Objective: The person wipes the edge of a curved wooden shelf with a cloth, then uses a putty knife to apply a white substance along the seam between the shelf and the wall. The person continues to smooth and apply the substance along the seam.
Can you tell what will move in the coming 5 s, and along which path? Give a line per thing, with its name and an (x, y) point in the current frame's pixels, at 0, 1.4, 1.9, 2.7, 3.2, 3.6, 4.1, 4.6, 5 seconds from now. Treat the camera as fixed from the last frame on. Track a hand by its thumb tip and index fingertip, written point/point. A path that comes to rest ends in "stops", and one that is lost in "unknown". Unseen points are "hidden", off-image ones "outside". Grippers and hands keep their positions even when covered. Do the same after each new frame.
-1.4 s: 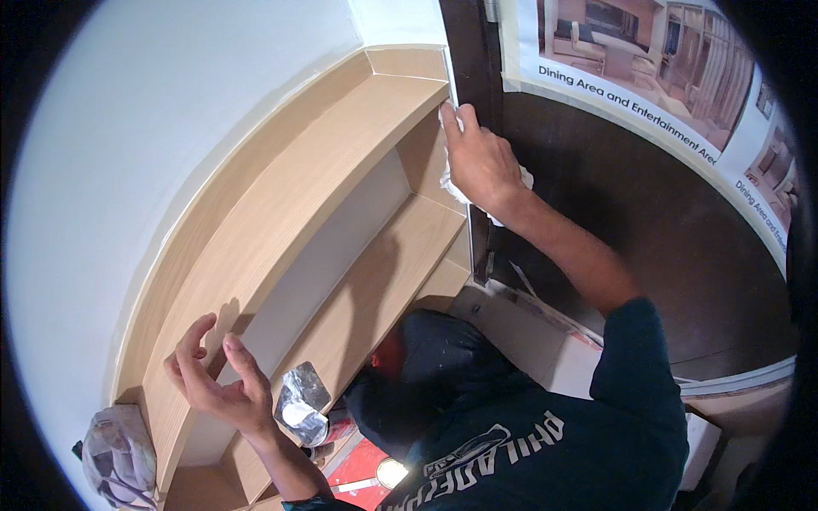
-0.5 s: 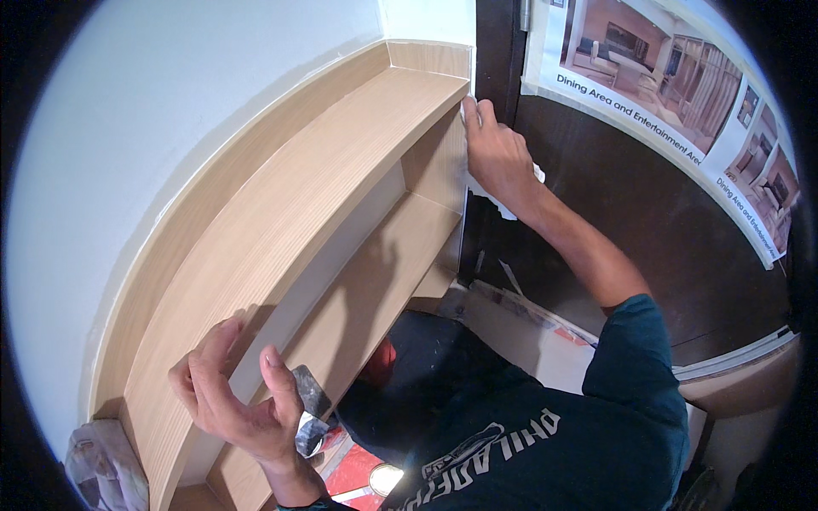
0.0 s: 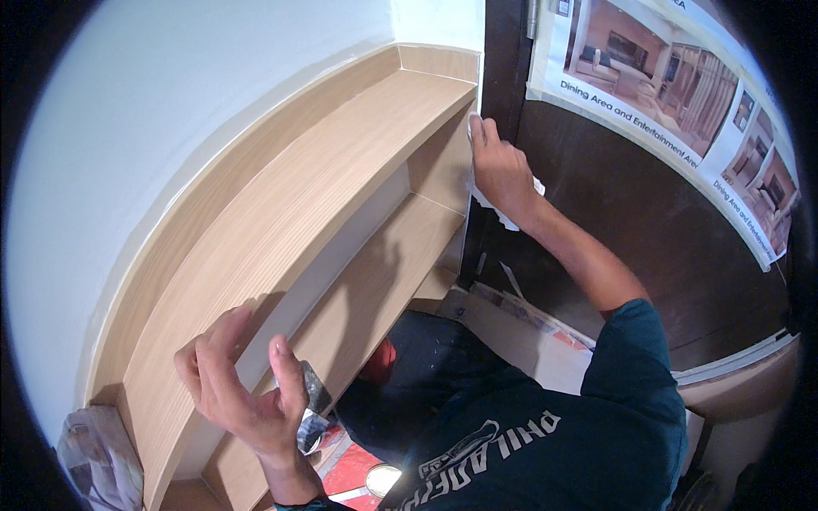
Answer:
white cloth: (491, 206) (488, 211) (488, 233) (490, 234) (486, 224) (485, 226) (485, 244) (483, 240) (479, 235)
left hand: (271, 337)/(243, 316) (265, 336)/(243, 319) (271, 335)/(241, 320) (268, 334)/(241, 318) (265, 334)/(238, 318) (261, 333)/(237, 318) (257, 333)/(237, 316) (257, 333)/(232, 318) (249, 331)/(230, 317)
right hand: (486, 148)/(480, 120) (483, 161)/(479, 134) (484, 191)/(476, 162) (484, 188)/(477, 159) (485, 184)/(477, 154) (485, 188)/(475, 157) (486, 211)/(474, 181) (486, 209)/(475, 178) (479, 202)/(473, 177)

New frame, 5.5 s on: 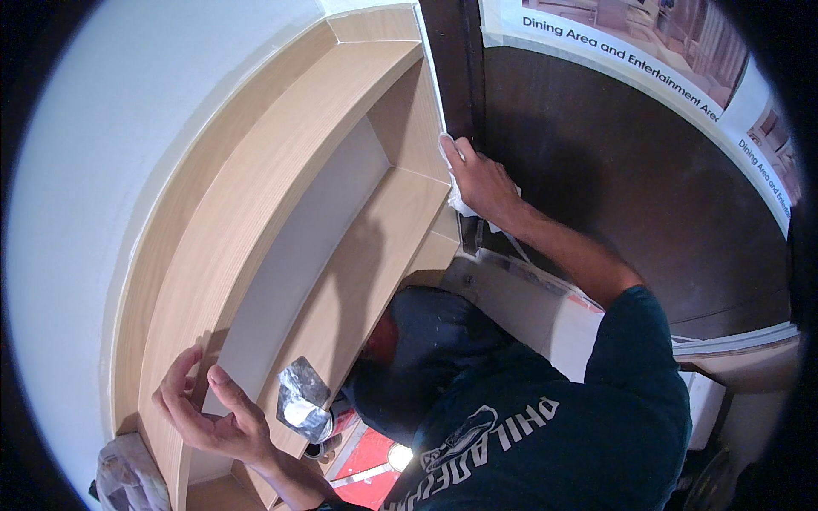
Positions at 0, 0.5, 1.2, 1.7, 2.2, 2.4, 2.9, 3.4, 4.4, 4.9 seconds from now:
white cloth: (464, 204) (461, 202) (464, 203) (465, 206) (471, 217) (469, 206) (478, 235) (428, 270) (432, 229) (435, 225)
left hand: (204, 366)/(194, 354) (205, 365)/(195, 356) (204, 366)/(193, 356) (208, 367)/(194, 359) (206, 365)/(194, 353) (205, 366)/(193, 355) (203, 369)/(195, 357) (411, 256)/(403, 247) (418, 196)/(413, 184) (421, 199)/(405, 185)
right hand: (458, 167)/(450, 141) (459, 164)/(447, 136) (463, 171)/(449, 142) (461, 174)/(448, 149) (468, 182)/(450, 158) (465, 172)/(446, 143) (462, 198)/(453, 180) (420, 260)/(422, 234) (440, 196)/(445, 198) (447, 198)/(452, 196)

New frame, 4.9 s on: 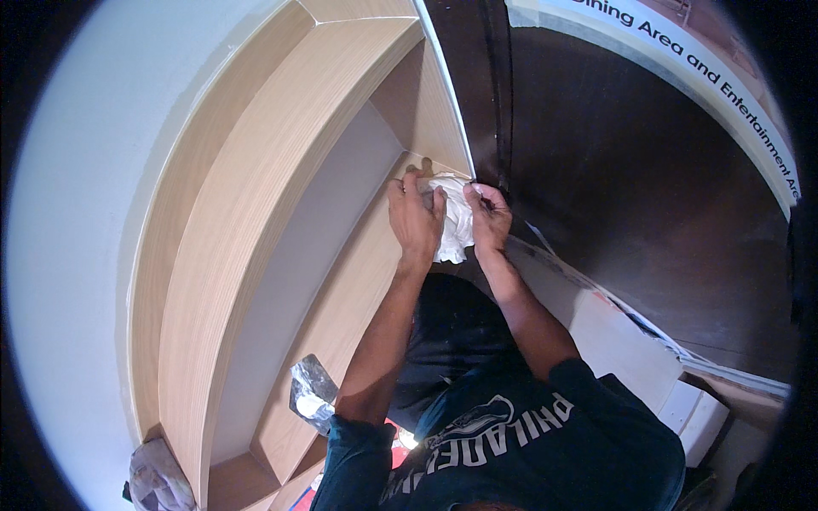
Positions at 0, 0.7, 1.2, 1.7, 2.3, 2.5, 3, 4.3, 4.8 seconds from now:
white cloth: (452, 220) (461, 197) (467, 186) (467, 203) (462, 174) (464, 178) (461, 160) (461, 161) (435, 137)
left hand: (437, 191)/(419, 176) (452, 182)/(449, 173) (460, 179)/(455, 170) (461, 178)/(457, 171) (460, 166)/(451, 160) (462, 168)/(453, 162) (461, 155)/(451, 152) (462, 153)/(450, 151) (431, 91)/(413, 90)
right hand: (467, 189)/(473, 186) (470, 175)/(476, 180) (471, 175)/(477, 184) (473, 179)/(481, 180) (469, 171)/(475, 176) (472, 173)/(478, 176) (467, 157)/(469, 160) (470, 156)/(464, 158) (456, 118)/(453, 115)

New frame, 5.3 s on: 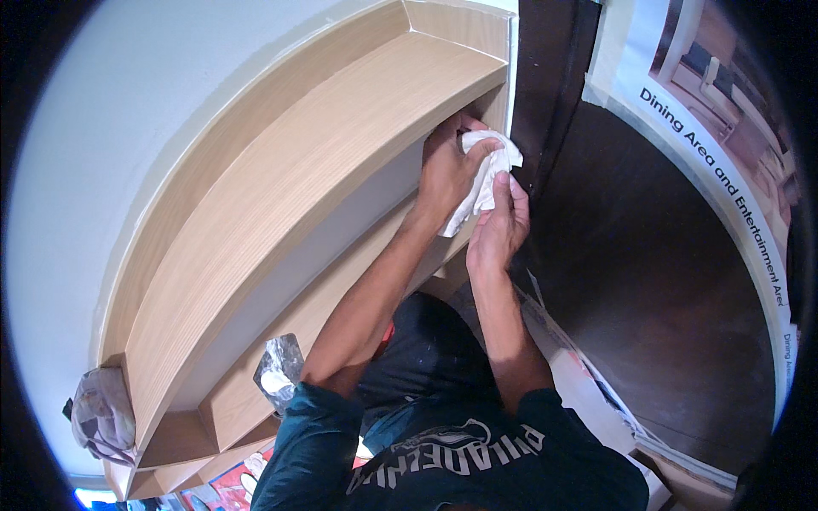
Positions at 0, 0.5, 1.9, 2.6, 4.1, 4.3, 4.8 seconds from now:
white cloth: (483, 179) (488, 157) (387, 303) (403, 310) (392, 327) (386, 322) (382, 323)
left hand: (496, 144)/(478, 133) (504, 118)/(474, 109) (371, 273)/(371, 278) (369, 277)/(384, 268) (357, 323)/(386, 314) (351, 331)/(363, 304) (372, 324)/(375, 327)
right hand: (507, 178)/(502, 176) (514, 163)/(509, 158) (522, 184)/(526, 128) (423, 302)/(427, 277) (391, 315)/(408, 299) (394, 311)/(398, 289) (379, 324)/(372, 282)

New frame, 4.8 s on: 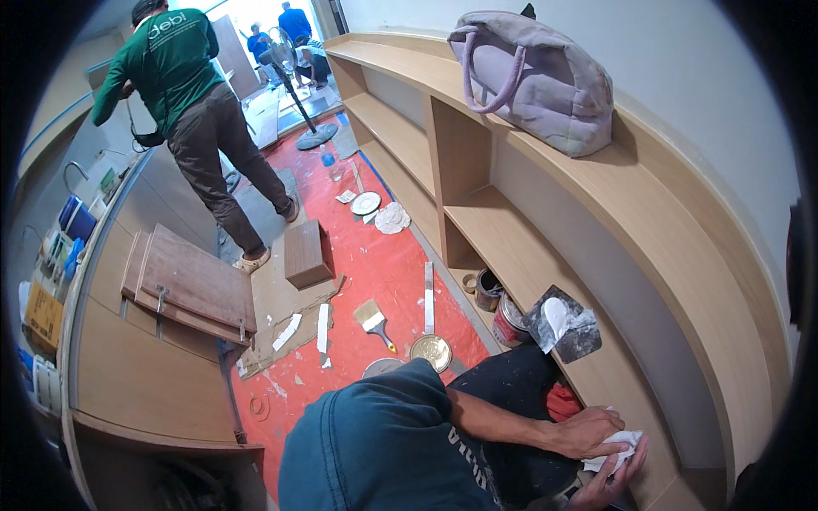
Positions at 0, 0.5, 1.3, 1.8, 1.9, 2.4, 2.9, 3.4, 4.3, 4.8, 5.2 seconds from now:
white cloth: (616, 451) (613, 449) (590, 459) (587, 475) (585, 477) (574, 478) (598, 417) (600, 408) (594, 405) (595, 399) (607, 423)
left hand: (622, 448)/(609, 440) (610, 456)/(609, 442) (614, 449)/(609, 445) (598, 477)/(608, 459) (593, 481)/(604, 461) (584, 466)/(580, 466) (615, 394)/(612, 405) (614, 387)/(607, 397) (610, 385)/(602, 394) (612, 378)/(612, 388) (618, 411)/(624, 407)
right hand: (620, 453)/(646, 442) (615, 458)/(627, 446) (616, 465)/(624, 454) (599, 475)/(625, 465) (603, 472)/(626, 462) (614, 481)/(611, 469) unknown

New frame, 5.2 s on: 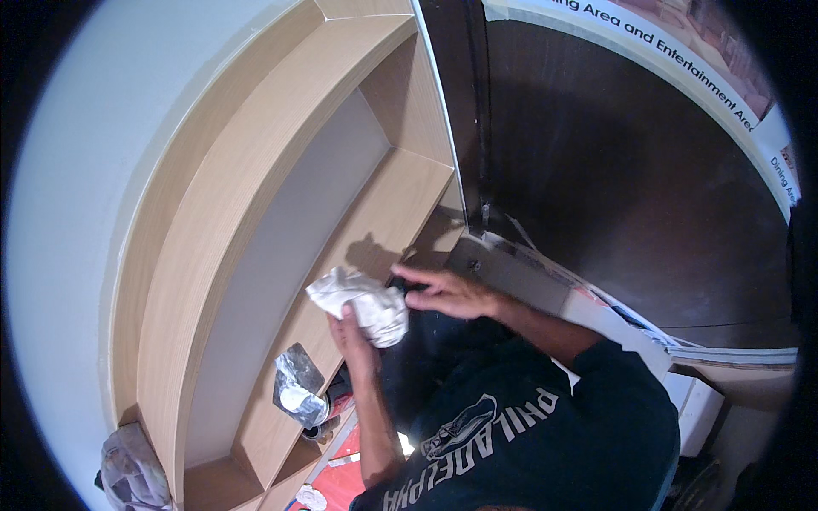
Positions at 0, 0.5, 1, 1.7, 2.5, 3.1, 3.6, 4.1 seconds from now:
white cloth: (363, 304) (365, 296) (350, 315) (368, 292) (421, 263) (459, 266) (469, 251) (440, 230)
left hand: (343, 306)/(342, 287) (343, 297)/(336, 288) (324, 305)/(324, 294) (352, 286)/(340, 275) (403, 248)/(382, 245) (445, 261)/(420, 262) (455, 271)/(445, 271) (354, 296)/(335, 292)
right hand: (413, 297)/(401, 268) (406, 282)/(403, 285) (455, 183)/(453, 189) (392, 289)/(396, 292) (454, 258)/(444, 263) (485, 246)/(466, 239) (468, 210)/(460, 212) (458, 190)/(456, 187)

